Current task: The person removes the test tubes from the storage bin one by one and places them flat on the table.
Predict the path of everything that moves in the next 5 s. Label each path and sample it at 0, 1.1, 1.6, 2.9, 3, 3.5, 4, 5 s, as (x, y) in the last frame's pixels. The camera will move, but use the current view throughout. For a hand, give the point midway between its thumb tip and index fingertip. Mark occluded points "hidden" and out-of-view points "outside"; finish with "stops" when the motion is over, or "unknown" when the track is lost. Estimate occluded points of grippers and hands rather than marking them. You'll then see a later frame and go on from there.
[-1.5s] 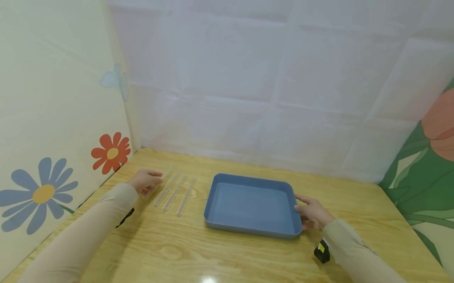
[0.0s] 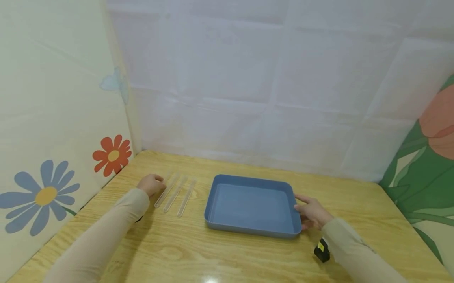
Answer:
left hand: (156, 183) (146, 184) (148, 186) (171, 195) (174, 196) (190, 195) (198, 194) (212, 195)

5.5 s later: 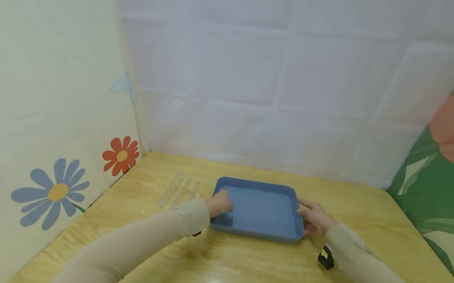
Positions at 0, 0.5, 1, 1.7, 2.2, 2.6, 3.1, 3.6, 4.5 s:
clear test tube: hidden (225, 208) (226, 205) (228, 197) (214, 196) (204, 193) (191, 187) (178, 184) (160, 180)
left hand: (222, 200) (221, 211) (220, 209) (222, 199) (207, 197) (195, 197) (182, 191) (169, 187) (153, 183)

